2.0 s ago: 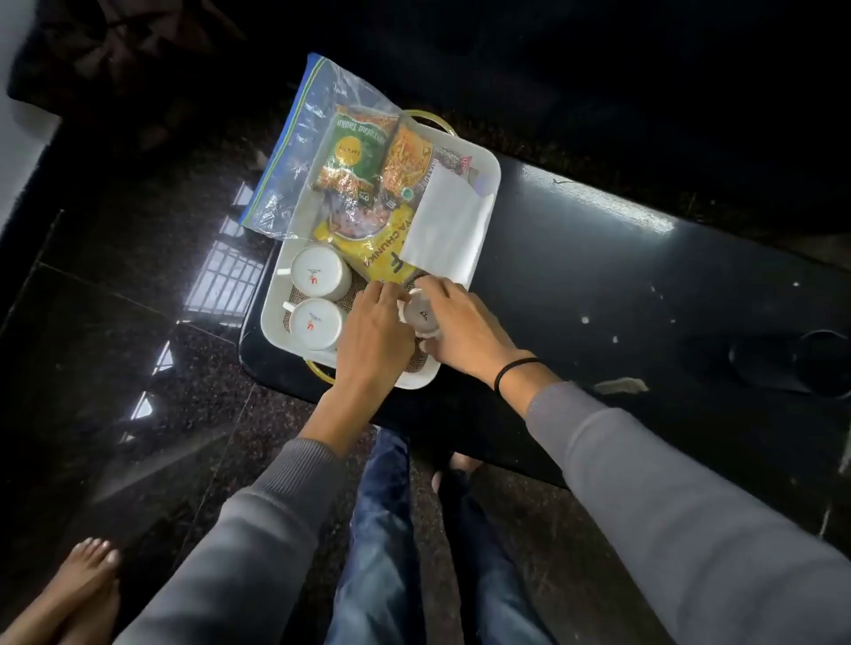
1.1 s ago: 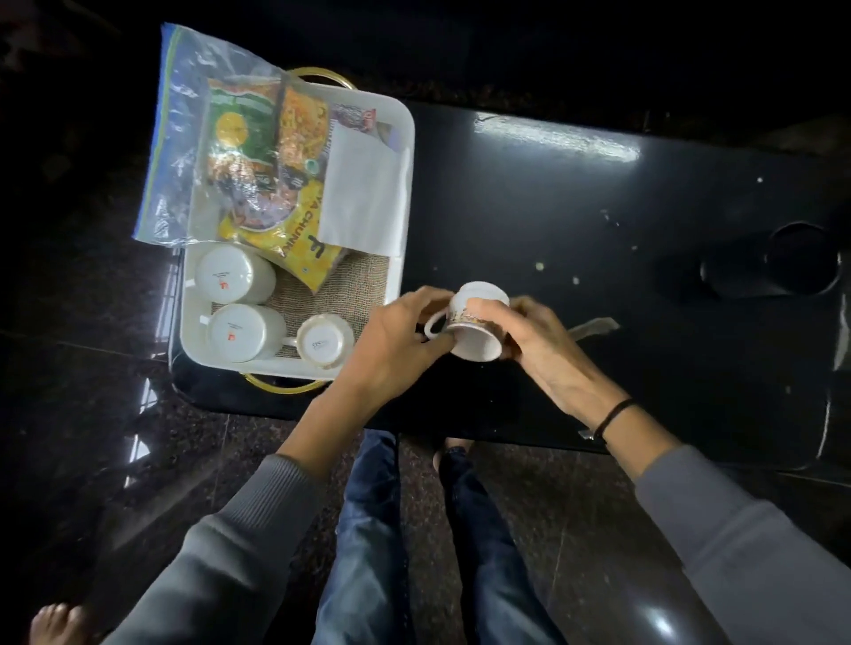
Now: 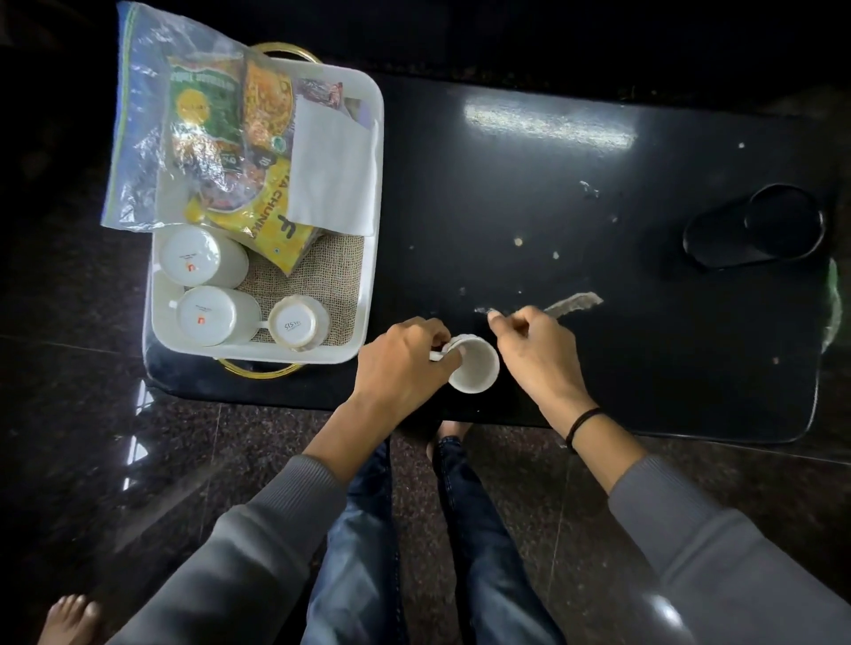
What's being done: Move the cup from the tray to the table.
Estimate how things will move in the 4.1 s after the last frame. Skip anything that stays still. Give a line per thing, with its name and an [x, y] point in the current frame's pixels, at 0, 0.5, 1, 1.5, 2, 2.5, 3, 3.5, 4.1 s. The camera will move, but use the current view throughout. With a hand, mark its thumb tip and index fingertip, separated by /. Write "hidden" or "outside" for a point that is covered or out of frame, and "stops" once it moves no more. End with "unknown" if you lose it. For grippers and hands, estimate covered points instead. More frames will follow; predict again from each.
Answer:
small white patterned teacup: [298, 323] [314, 322] [322, 306] [474, 260] [607, 354] [567, 387] [558, 385] [557, 373] [563, 369]
left hand: [461, 344]/[447, 338] [333, 334]/[321, 298] [339, 332]/[325, 275] [493, 282]/[475, 229] [538, 359]/[547, 311] [524, 378]/[534, 329] [507, 370]/[515, 313] [503, 372]/[504, 318] [390, 306]/[397, 274]
right hand: [495, 307]/[499, 334] [356, 281]/[372, 311] [343, 290]/[352, 306] [496, 240]/[480, 251] [572, 372]/[610, 334] [542, 410]/[579, 373] [531, 421]/[554, 358] [551, 413]/[554, 355] [410, 310]/[411, 283]

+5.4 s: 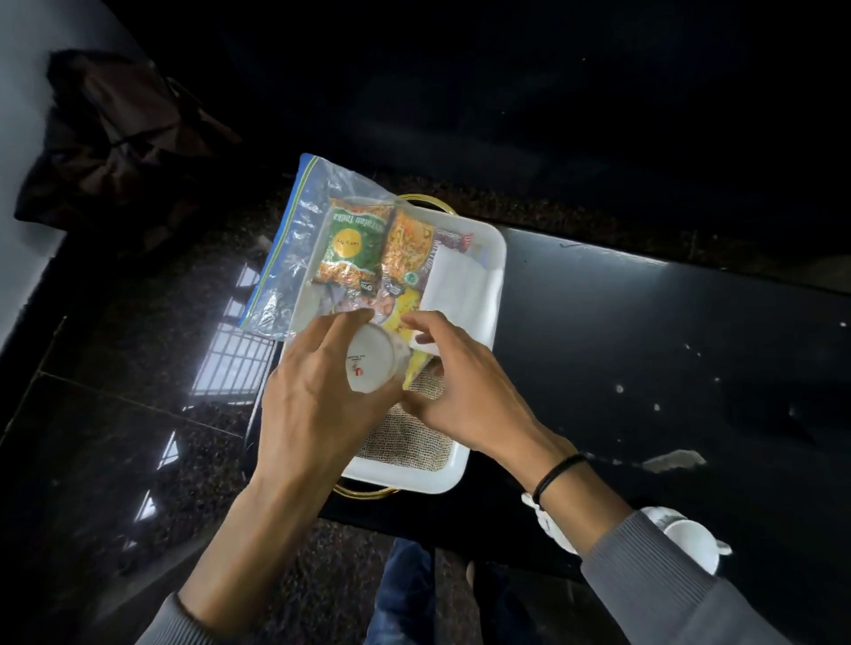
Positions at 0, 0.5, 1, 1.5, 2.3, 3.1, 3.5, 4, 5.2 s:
plain white mug: [375, 358] [582, 393] [600, 429] [582, 444] [587, 435] stops
plain white mug: [330, 430] [330, 430] [330, 430] [330, 430] [330, 430] [337, 428] [340, 424] [447, 379] [681, 464]
left hand: [406, 373]/[373, 311] [577, 360]/[562, 341] [556, 412]/[564, 413] [537, 422]/[544, 427] [537, 402]/[537, 416] [368, 446]/[338, 393] [353, 453]/[340, 389] [468, 389]/[433, 356] [667, 444]/[667, 437]
right hand: [392, 393]/[401, 314] [561, 387]/[578, 351] [597, 400]/[578, 419] [575, 409]/[566, 430] [605, 382]/[617, 412] [365, 427]/[366, 409] [360, 429]/[359, 410] [477, 367]/[479, 349] [662, 489]/[704, 440]

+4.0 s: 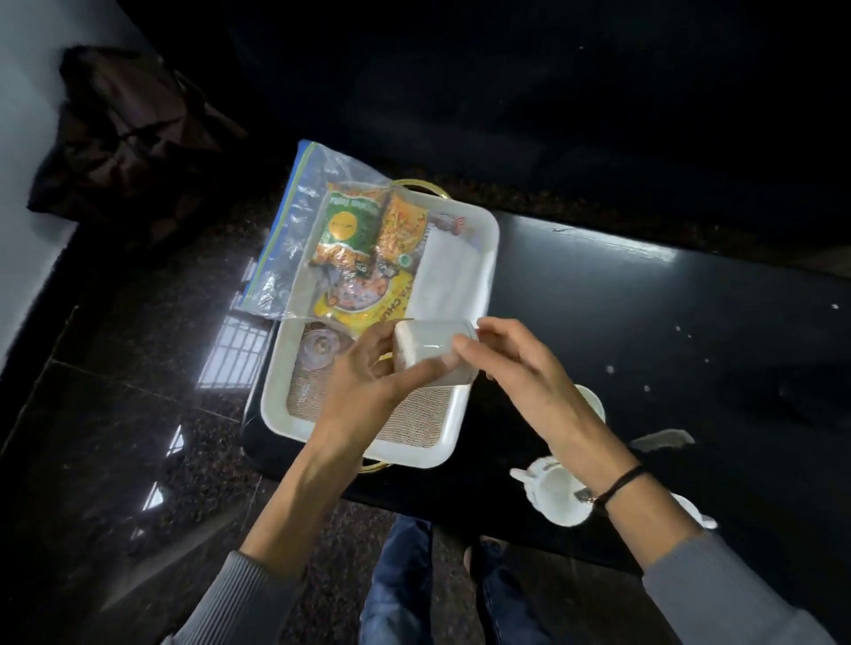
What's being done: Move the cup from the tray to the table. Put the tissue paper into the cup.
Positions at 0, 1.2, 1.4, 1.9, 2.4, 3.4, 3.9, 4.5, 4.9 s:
plain white mug: [435, 352] [663, 440] [658, 437] [674, 442] stops
white tissue paper: [447, 275] [447, 275] [447, 275] [447, 275] [447, 275] [486, 263] [581, 314] [738, 393] outside
left hand: [452, 358]/[422, 330] [651, 418]/[652, 412] [646, 415]/[647, 409] [628, 408]/[631, 402] [460, 312]/[446, 289] [479, 284]/[468, 283] [584, 283]/[576, 277] [739, 382]/[731, 383] outside
right hand: [462, 337]/[467, 323] [648, 465]/[691, 417] [640, 465]/[688, 416] [657, 452]/[708, 400] [508, 320]/[523, 292] [489, 304]/[522, 235] [616, 304]/[604, 294] [806, 419]/[801, 396] outside

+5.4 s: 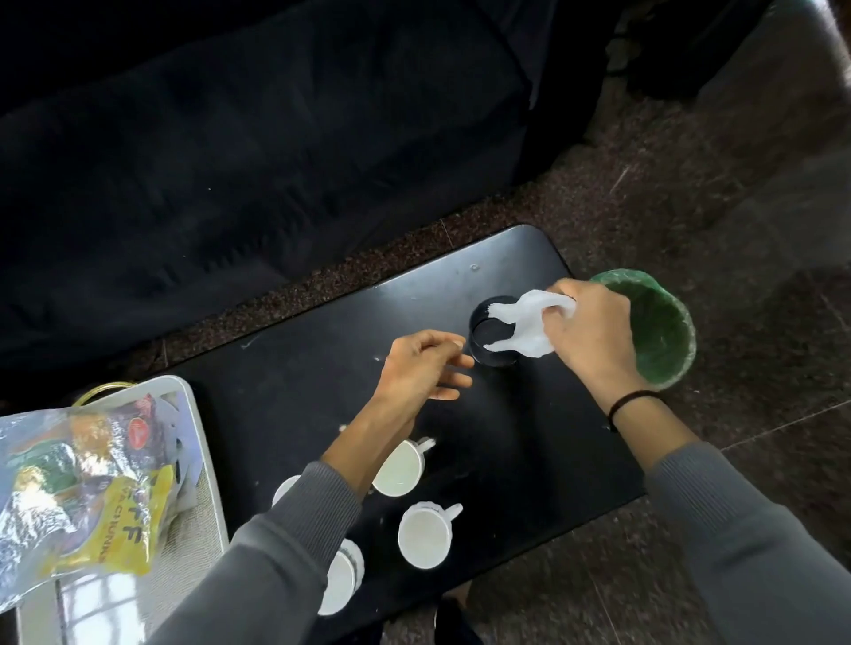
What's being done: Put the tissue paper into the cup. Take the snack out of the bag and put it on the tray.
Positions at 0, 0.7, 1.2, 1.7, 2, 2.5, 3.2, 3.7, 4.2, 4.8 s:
white tissue paper: [529, 323] [508, 313] [524, 313] stops
clear zip bag with blue seal: [69, 492] [69, 492] [69, 492] [69, 492] [69, 492] [65, 470] [23, 504] [35, 527] [4, 542] [25, 602]
green snack packet: [40, 475] [40, 475] [40, 475] [40, 475] [40, 475] [40, 475] [8, 491] [10, 503] [12, 526] [17, 601]
maroon and orange snack packet: [113, 438] [113, 438] [113, 438] [113, 438] [113, 438] [113, 438] [74, 455] [76, 459] [44, 459] outside
yellow soya chunks packet: [113, 523] [113, 523] [113, 523] [113, 523] [113, 523] [113, 523] [95, 509] [107, 508] [77, 514] [36, 521]
left hand: [453, 344]/[464, 345] [458, 351]/[470, 351] [398, 375]/[409, 374] [160, 507]/[177, 498] [1, 590]/[18, 574] outside outside outside outside outside
right hand: [559, 309]/[553, 313] [515, 313]/[535, 300] [418, 364]/[432, 340] [178, 508]/[188, 483] [5, 584]/[20, 565] outside outside outside outside outside

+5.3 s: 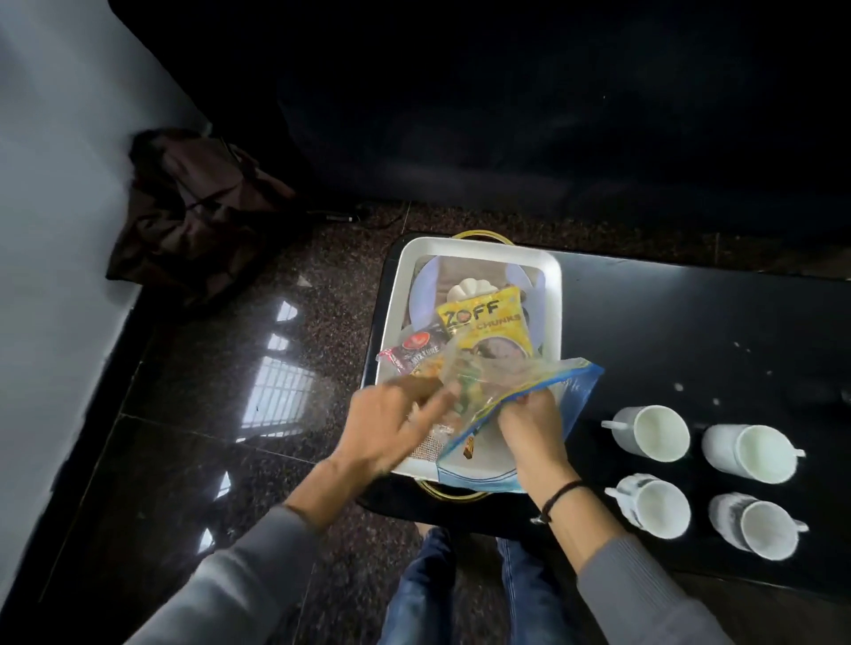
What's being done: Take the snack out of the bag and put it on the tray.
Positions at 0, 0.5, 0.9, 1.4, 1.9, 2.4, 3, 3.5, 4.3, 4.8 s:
clear zip bag with blue seal: [489, 396] [504, 401] [508, 396] [465, 385] [427, 389] [427, 441] [442, 423] [449, 415] [482, 406] [477, 368]
green snack packet: [468, 396] [469, 402] [491, 406] [491, 369] [532, 347] [574, 299] [490, 274] stops
maroon and orange snack packet: [420, 354] [432, 394] [445, 416] [405, 415] [370, 429] [356, 461] [373, 450] [394, 446] [425, 446] [487, 378]
yellow soya chunks packet: [488, 332] [491, 337] [481, 340] [422, 334] [370, 348] [387, 380] [399, 366] [411, 364] [439, 355] [427, 336]
left hand: [457, 386]/[441, 410] [479, 322]/[444, 320] [455, 343]/[447, 350] [388, 335]/[394, 341] [344, 355]/[350, 358] [355, 376]/[360, 380] [365, 367]/[371, 370] [376, 371]/[381, 375] [398, 363]/[406, 364] [396, 352]/[402, 357]
right hand: [496, 399]/[487, 382] [525, 389]/[517, 380] [482, 371]/[496, 361] [486, 368]/[489, 359] [532, 355]/[539, 328] [582, 289]/[591, 298] [521, 287]/[528, 283] [547, 367]/[543, 362] [476, 430]/[480, 428] [514, 369]/[520, 374]

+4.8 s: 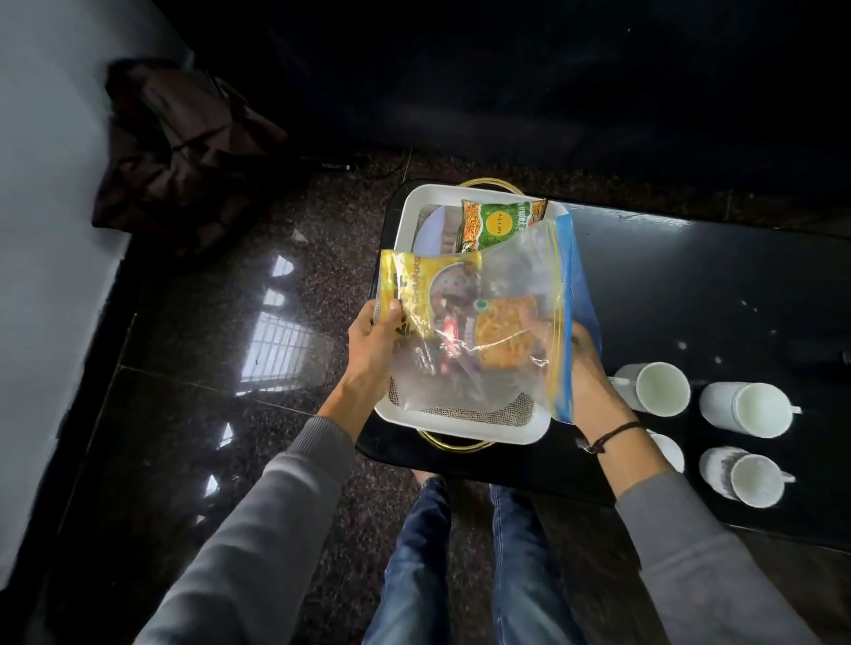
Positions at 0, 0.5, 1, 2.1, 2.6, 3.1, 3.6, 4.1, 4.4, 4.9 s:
clear zip bag with blue seal: [481, 323] [479, 356] [453, 371] [425, 407] [459, 394] [499, 407] [515, 392] [472, 357] [432, 351] [362, 329]
maroon and orange snack packet: [492, 332] [498, 348] [586, 326] [494, 288] [505, 277] stops
yellow soya chunks packet: [431, 290] [432, 313] [409, 332] [389, 364] [418, 363] [454, 360] [485, 367] [538, 347] [577, 350] [526, 389]
left hand: [400, 305]/[406, 310] [428, 321]/[431, 326] [392, 329]/[398, 339] [374, 357]/[372, 366] [397, 356]/[398, 367] [429, 339]/[445, 352] [416, 296]/[456, 330] [404, 294]/[419, 333] [415, 321]/[408, 332] [336, 315]/[343, 315]
right hand: [520, 323]/[527, 328] [489, 343]/[484, 342] [575, 307]/[580, 303] [514, 287]/[526, 284] [555, 348]/[548, 342] [459, 358]/[464, 352] [473, 365]/[480, 370] [557, 344]/[551, 342] [571, 348]/[583, 341] [528, 379]/[534, 374]

